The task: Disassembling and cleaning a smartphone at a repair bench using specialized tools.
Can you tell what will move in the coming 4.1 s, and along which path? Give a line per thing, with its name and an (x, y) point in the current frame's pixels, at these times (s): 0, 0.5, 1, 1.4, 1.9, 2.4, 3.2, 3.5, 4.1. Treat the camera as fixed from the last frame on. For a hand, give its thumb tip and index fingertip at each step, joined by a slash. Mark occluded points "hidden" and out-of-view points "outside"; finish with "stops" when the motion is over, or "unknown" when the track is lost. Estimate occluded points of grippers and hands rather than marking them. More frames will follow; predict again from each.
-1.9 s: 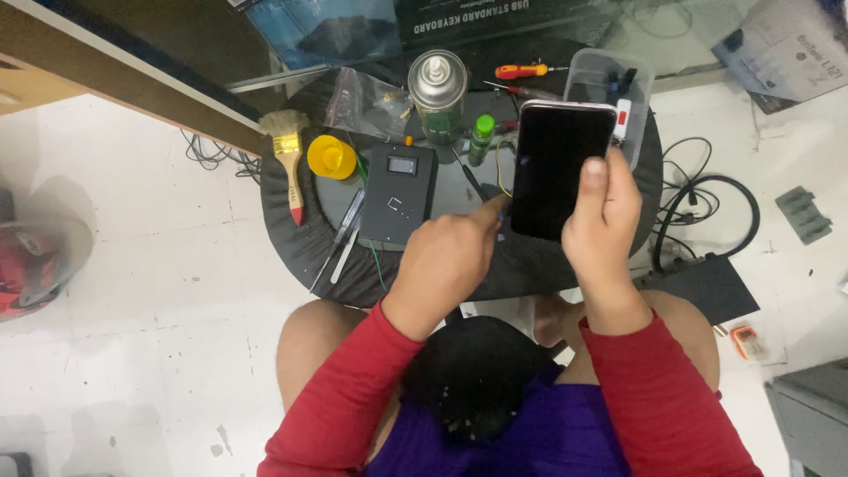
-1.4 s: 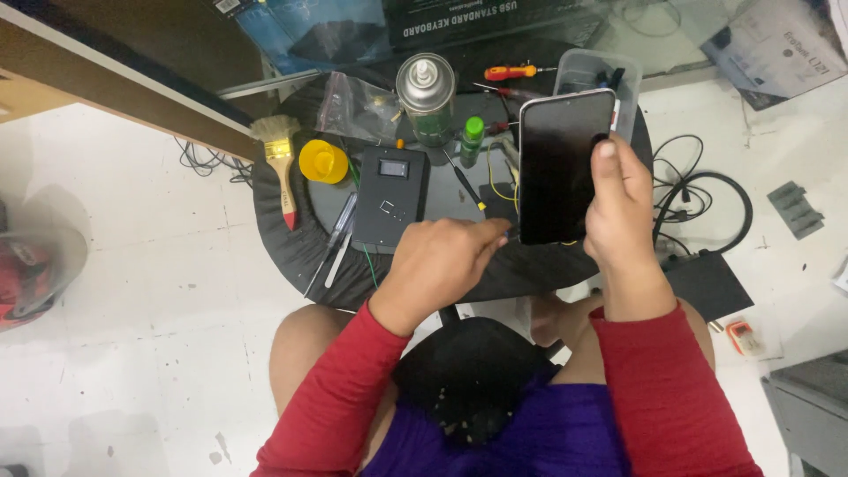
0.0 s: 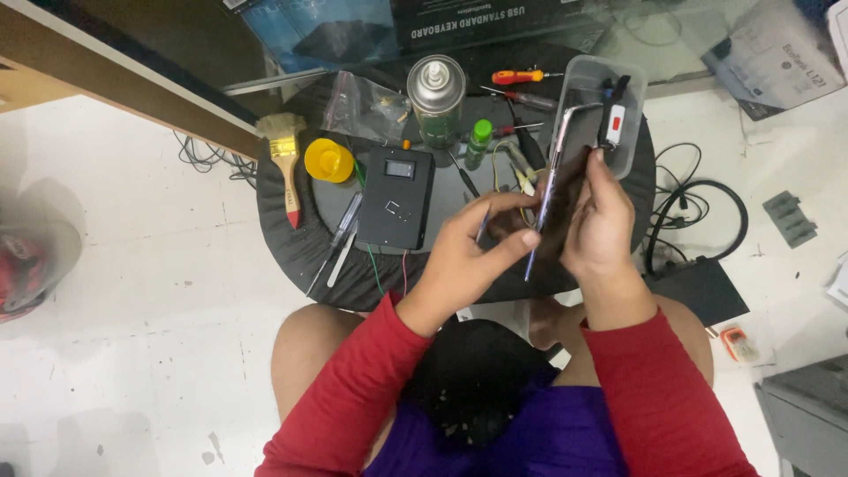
purple smartphone: (559, 189) (566, 192) (542, 178) (545, 180) (515, 190) (527, 180) (520, 195) (519, 197) (513, 216)
flat white pry tool with blue and yellow bands: (482, 228) (504, 245) (479, 233) stops
left hand: (539, 236)/(535, 204) (552, 253)/(550, 198) (518, 238)/(515, 179) (524, 241)/(519, 183) (513, 212)/(501, 174) (526, 245)/(508, 164) (525, 222)/(516, 173) (520, 224)/(513, 178) (514, 236)/(507, 192)
right hand: (594, 154)/(565, 157) (581, 158)/(567, 177) (579, 183)/(598, 100) (576, 189)/(592, 108) (522, 162)/(520, 144) (567, 169)/(541, 142) (529, 206)/(543, 130) (528, 204)/(541, 132) (526, 204)/(534, 138)

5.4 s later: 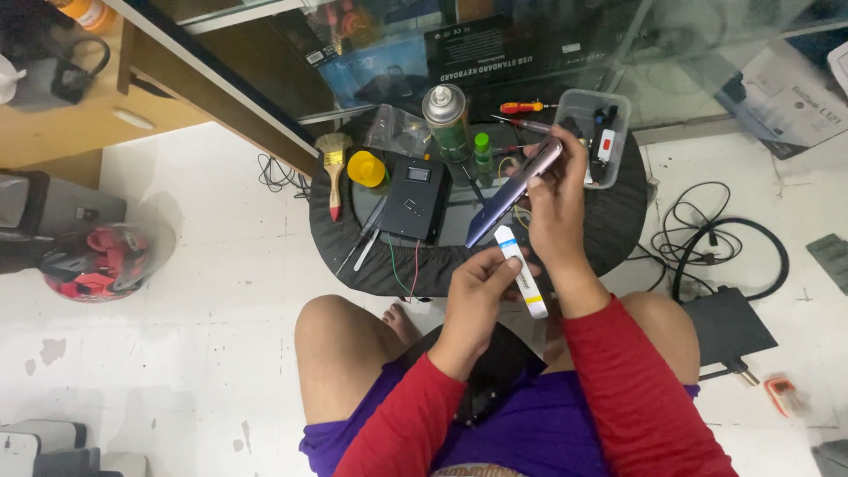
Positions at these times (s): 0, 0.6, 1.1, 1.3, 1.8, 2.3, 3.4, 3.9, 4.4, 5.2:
purple smartphone: (514, 192) (521, 184) (521, 183) (516, 187) (513, 184) (518, 179) (513, 181) (508, 183) (511, 183) (526, 172)
flat white pry tool with blue and yellow bands: (521, 272) (510, 264) (481, 269) (478, 270) (488, 259) (489, 254) (481, 228) (464, 223) (463, 237) (530, 232)
left hand: (519, 260)/(526, 252) (503, 242)/(517, 240) (487, 240)/(501, 240) (483, 241)/(495, 240) (483, 233)/(495, 233) (472, 251)/(495, 216) (495, 211)/(501, 196) (486, 207)/(491, 202) (490, 213)/(497, 201) (524, 209)/(540, 184)
right hand: (534, 178)/(557, 131) (536, 187)/(569, 128) (533, 211)/(572, 133) (499, 224)/(570, 141) (495, 212)/(571, 132) (506, 198)/(572, 135) (489, 213)/(542, 136) (487, 220)/(527, 137) (491, 218)/(538, 131) (509, 195)/(563, 134)

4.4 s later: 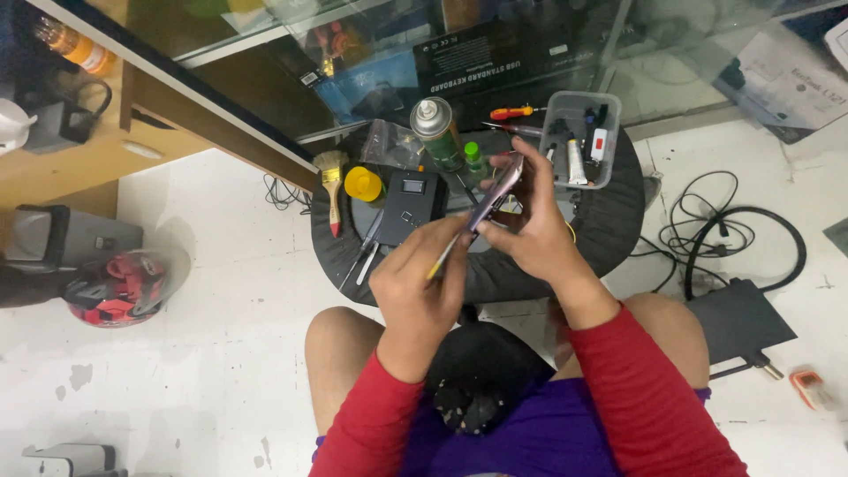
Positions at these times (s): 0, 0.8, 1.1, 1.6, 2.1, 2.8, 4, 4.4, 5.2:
purple smartphone: (492, 197) (510, 183) (516, 179) (519, 179) (516, 184) (530, 178) (552, 168) (558, 168) (552, 163)
flat white pry tool with blue and yellow bands: (444, 256) (514, 244) (521, 241) (497, 212) (487, 212) (506, 242) (506, 245) (502, 245) (493, 246)
left hand: (469, 230)/(474, 218) (508, 222)/(519, 197) (508, 219)/(527, 193) (505, 193)/(510, 181) (501, 194)/(504, 183) (515, 222)/(522, 199) (491, 227)/(505, 200) (498, 199)/(505, 189) (504, 225)/(514, 200)
right hand: (479, 231)/(518, 143) (498, 206)/(545, 143) (506, 199)/(551, 144) (493, 200)/(547, 138) (489, 206)/(539, 146) (504, 192)/(565, 130) (541, 171)/(608, 132) (540, 173)/(614, 124) (547, 167)/(597, 127)

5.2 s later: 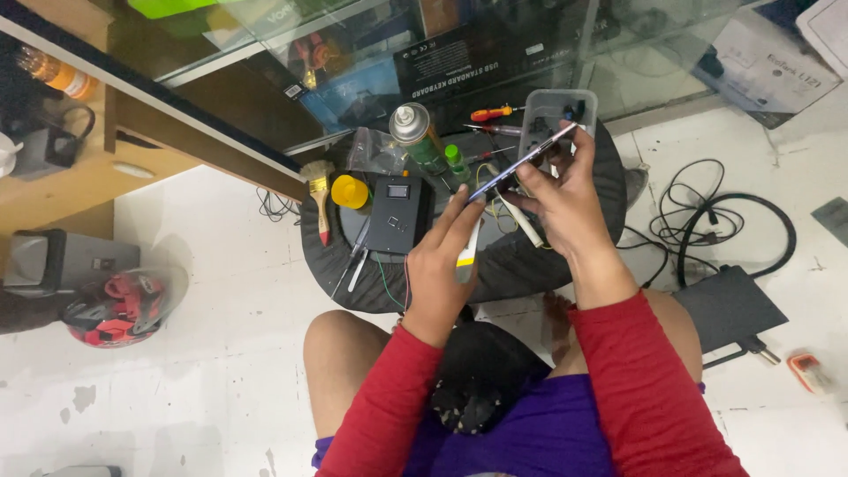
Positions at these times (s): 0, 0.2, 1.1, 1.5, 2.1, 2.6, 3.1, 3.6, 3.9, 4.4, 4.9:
purple smartphone: (523, 162) (527, 168) (530, 184) (560, 166) (512, 189) (503, 193) (485, 248) (474, 257) (481, 260) (482, 259) (493, 277)
flat white pry tool with blue and yellow bands: (469, 246) (464, 273) (468, 265) (436, 291) (454, 256) (465, 250) (426, 297) (436, 299) (438, 308) (446, 304) (457, 326)
left hand: (479, 225)/(486, 200) (475, 238)/(486, 216) (466, 242)/(477, 217) (455, 288)/(466, 291) (481, 234)/(473, 210) (475, 246)/(473, 212) (438, 275)/(448, 254) (441, 268)/(448, 251) (454, 272)/(457, 256) (455, 274)/(461, 254) (464, 289)/(470, 273)
right hand: (521, 166)/(568, 125) (529, 170)/(572, 125) (507, 182)/(596, 146) (554, 159)/(611, 119) (501, 192)/(548, 137) (481, 212)/(529, 139) (481, 263)/(476, 234) (474, 273)/(468, 256) (480, 275)/(477, 259) (485, 274)/(483, 250) (500, 301)/(492, 282)

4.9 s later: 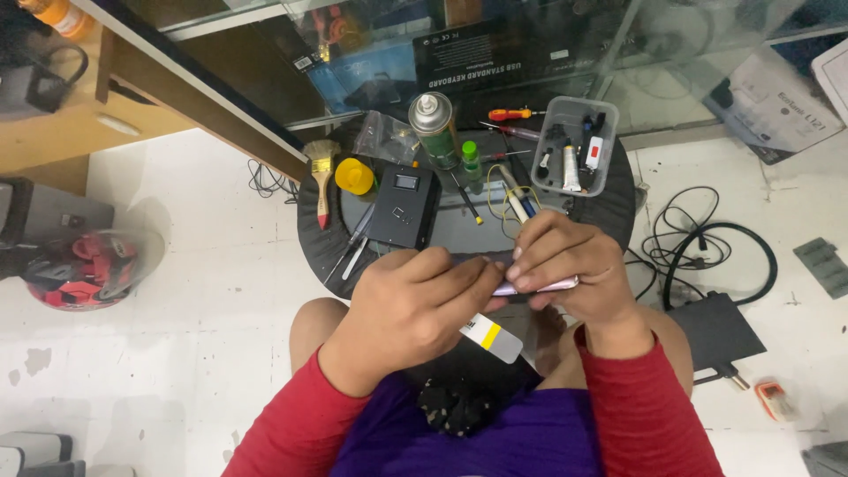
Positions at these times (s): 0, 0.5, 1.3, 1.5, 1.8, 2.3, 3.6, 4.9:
purple smartphone: (523, 284) (496, 255) (508, 259) (498, 251) (514, 246) (470, 223) (447, 252) (575, 158)
flat white pry tool with blue and yellow bands: (484, 331) (440, 278) (432, 291) (425, 280) (441, 276) (359, 234) (310, 337) (292, 187)
left hand: (495, 293)/(501, 276) (469, 258)/(475, 245) (502, 266)/(503, 247) (486, 250)/(491, 236) (494, 251)/(490, 232) (398, 206)/(414, 201) (372, 286)/(381, 272) (310, 198)/(340, 191)
right hand: (525, 308)/(518, 288) (521, 259)/(521, 190) (523, 258)/(506, 242) (503, 267)/(498, 225) (532, 238)/(510, 226) (501, 249)/(499, 227) (502, 236)/(492, 229) (580, 184)/(573, 148)

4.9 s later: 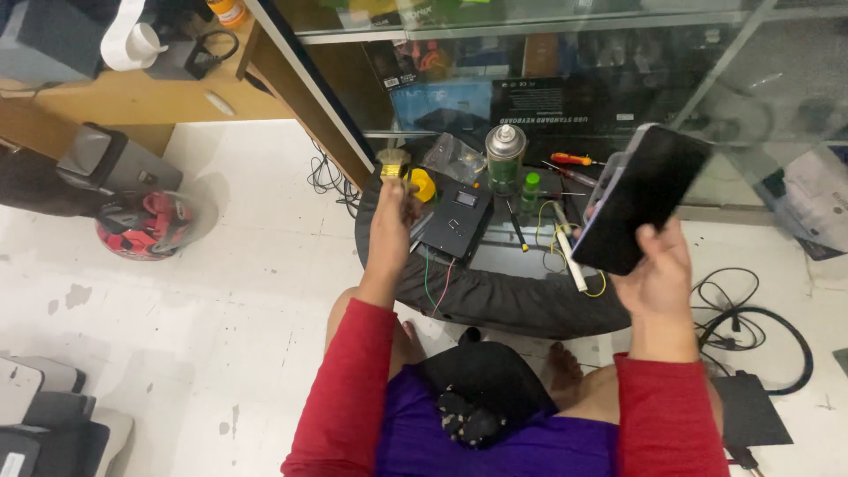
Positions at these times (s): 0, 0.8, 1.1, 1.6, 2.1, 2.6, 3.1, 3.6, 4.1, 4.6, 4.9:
purple smartphone: (641, 199) (672, 207) (668, 206) (650, 229) (623, 207) (593, 206) (545, 209) (585, 262) (556, 368) (794, 429) (642, 357)
flat white pry tool with blue and yellow bands: (394, 172) (443, 229) (444, 213) (441, 232) stops
black patterned cloth: (472, 419) (472, 419) (472, 419) (472, 419) (472, 419) (472, 419) (470, 438) (468, 458) (468, 440) (425, 446) (435, 419)
left hand: (396, 189)/(418, 190) (445, 227)/(429, 236) (460, 230)/(456, 217) (456, 260)/(454, 253) (453, 226)/(454, 221) (456, 214)/(453, 204) (514, 242)/(515, 211) (481, 436)/(477, 390) (457, 414)/(472, 399) (407, 444)/(427, 436) (453, 471)/(463, 462)
right hand: (642, 222)/(640, 191) (672, 211)/(667, 194) (667, 211)/(664, 193) (662, 232)/(659, 201) (639, 204)/(636, 187) (633, 187)/(590, 164) (602, 206)/(575, 177) (658, 255)/(560, 219) (634, 366)/(529, 320) outside/(789, 386) (719, 379)/(628, 305)

